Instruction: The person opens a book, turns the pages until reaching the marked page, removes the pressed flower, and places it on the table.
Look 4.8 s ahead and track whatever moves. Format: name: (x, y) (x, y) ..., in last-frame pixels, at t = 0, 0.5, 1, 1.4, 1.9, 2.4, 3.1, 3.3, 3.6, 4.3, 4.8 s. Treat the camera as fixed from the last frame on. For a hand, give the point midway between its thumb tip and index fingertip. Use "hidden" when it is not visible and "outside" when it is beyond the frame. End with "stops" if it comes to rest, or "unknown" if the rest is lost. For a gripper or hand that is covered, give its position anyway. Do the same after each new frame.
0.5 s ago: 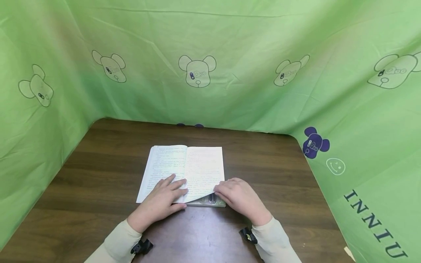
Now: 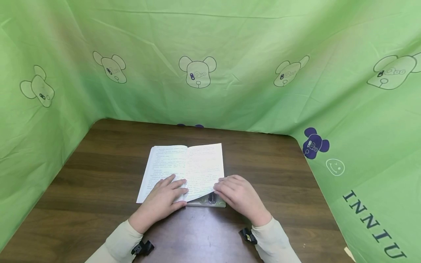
left hand: (199, 198) (198, 195) (191, 178) (193, 181) (191, 184) (191, 185) (192, 187) (192, 187) (193, 187) (198, 194) (200, 197)
right hand: (226, 190) (230, 181) (231, 180) (228, 183) (224, 189) (224, 191) (224, 197) (224, 196) (225, 197) (227, 192) (228, 188)

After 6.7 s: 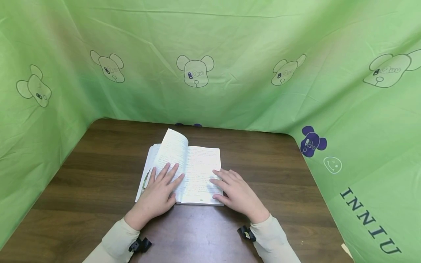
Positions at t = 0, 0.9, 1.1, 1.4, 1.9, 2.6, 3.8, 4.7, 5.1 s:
left hand: (190, 183) (187, 187) (187, 187) (189, 186) (189, 187) (195, 193) (198, 191) (192, 179) (193, 182)
right hand: (223, 188) (223, 196) (224, 196) (224, 196) (228, 200) (226, 196) (227, 177) (222, 186) (221, 193)

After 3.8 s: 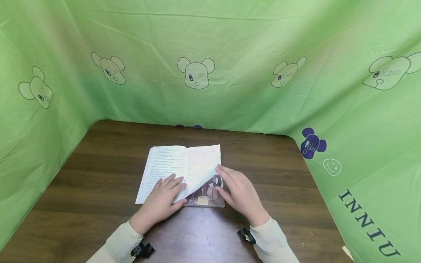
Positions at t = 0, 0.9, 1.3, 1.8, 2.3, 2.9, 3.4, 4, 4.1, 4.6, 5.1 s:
left hand: (198, 192) (192, 180) (193, 183) (192, 187) (194, 189) (194, 190) (198, 196) (199, 199) (199, 199) (197, 196) (195, 185)
right hand: (227, 178) (222, 188) (221, 194) unknown

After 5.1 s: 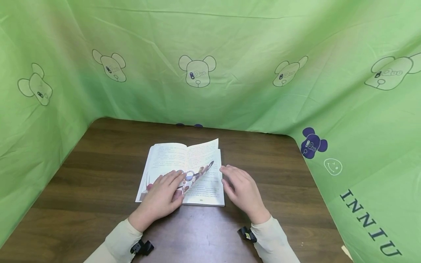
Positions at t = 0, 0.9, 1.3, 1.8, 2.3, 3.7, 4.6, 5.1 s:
left hand: (196, 184) (186, 175) (186, 182) (187, 183) (188, 184) (199, 196) (196, 188) (190, 179)
right hand: (232, 175) (224, 197) unknown

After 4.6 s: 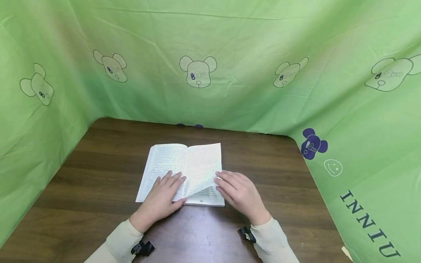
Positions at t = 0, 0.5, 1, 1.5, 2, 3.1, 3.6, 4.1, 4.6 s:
left hand: (196, 188) (191, 179) (192, 183) (192, 186) (191, 186) (197, 193) (200, 197) (199, 197) (199, 193)
right hand: (227, 183) (224, 183) (223, 189) (224, 196) (224, 196) (229, 199) (227, 191) (227, 187) (233, 179)

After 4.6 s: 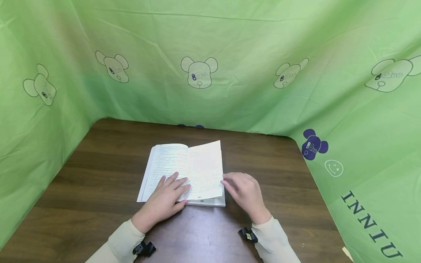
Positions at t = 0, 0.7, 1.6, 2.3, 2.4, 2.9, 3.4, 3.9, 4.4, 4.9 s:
left hand: (200, 193) (188, 174) (188, 179) (188, 185) (188, 185) (193, 186) (193, 186) (194, 187) (201, 195) (200, 195)
right hand: (233, 179) (231, 181) (225, 190) (224, 197) (225, 197) (225, 197) (227, 199) (229, 196) (228, 190) (229, 187)

